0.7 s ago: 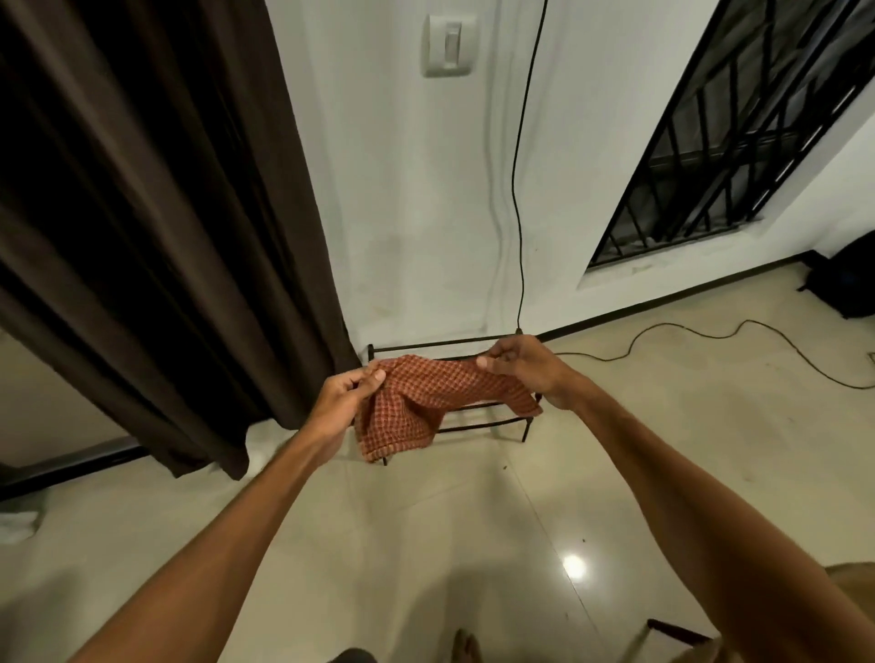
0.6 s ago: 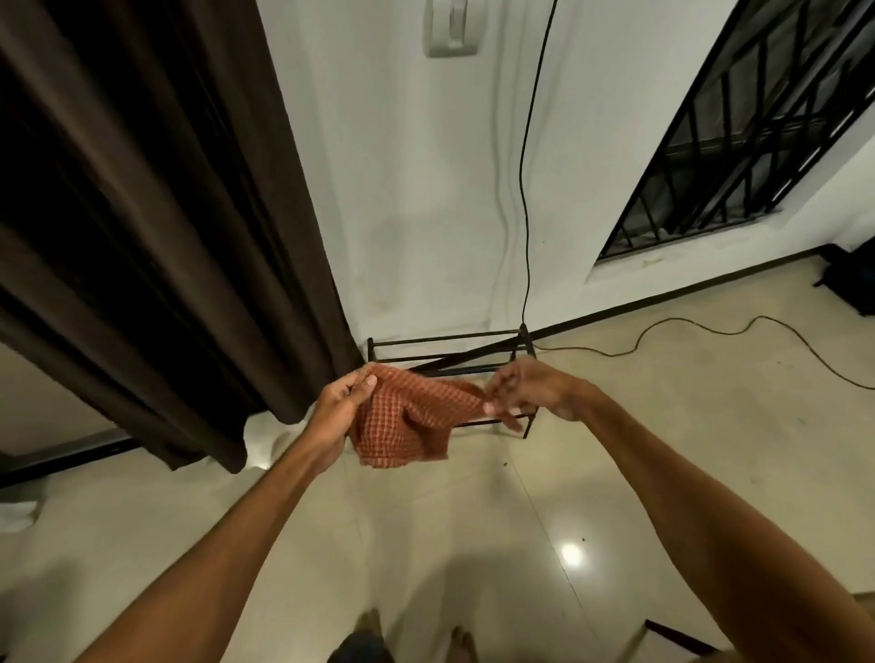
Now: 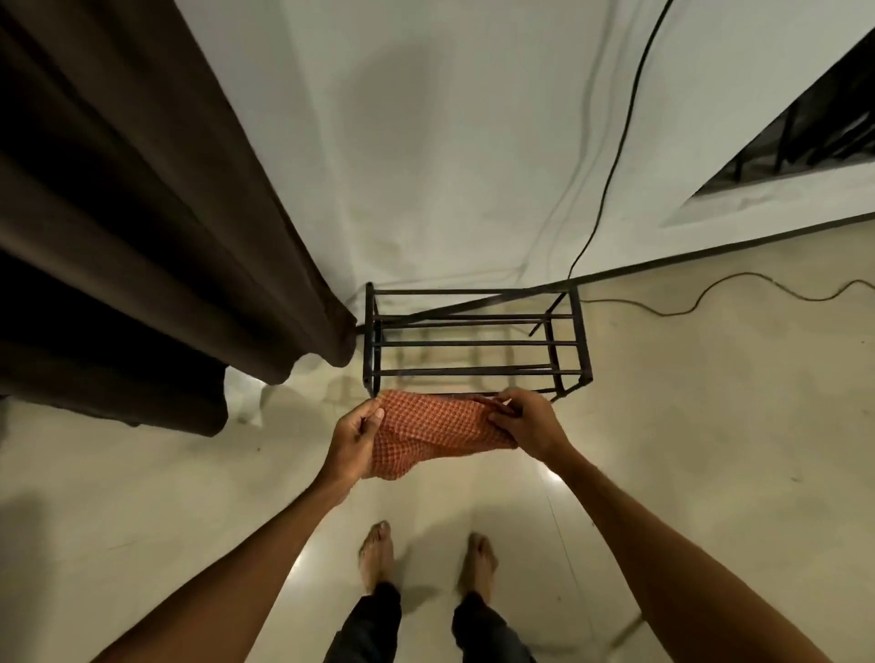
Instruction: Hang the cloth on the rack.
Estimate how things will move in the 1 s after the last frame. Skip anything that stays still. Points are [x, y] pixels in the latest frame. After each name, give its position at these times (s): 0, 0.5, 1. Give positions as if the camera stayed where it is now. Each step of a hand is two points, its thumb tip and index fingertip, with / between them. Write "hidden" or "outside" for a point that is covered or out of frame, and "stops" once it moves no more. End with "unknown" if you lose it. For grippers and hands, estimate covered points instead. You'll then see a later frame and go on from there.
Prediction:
red checkered cloth: [432, 424] [426, 370] [417, 374]
left hand: [379, 409]/[382, 395] [386, 382]/[379, 374] [381, 381]/[376, 377]
right hand: [495, 414]/[492, 407] [465, 356]/[464, 344] [456, 378]/[459, 371]

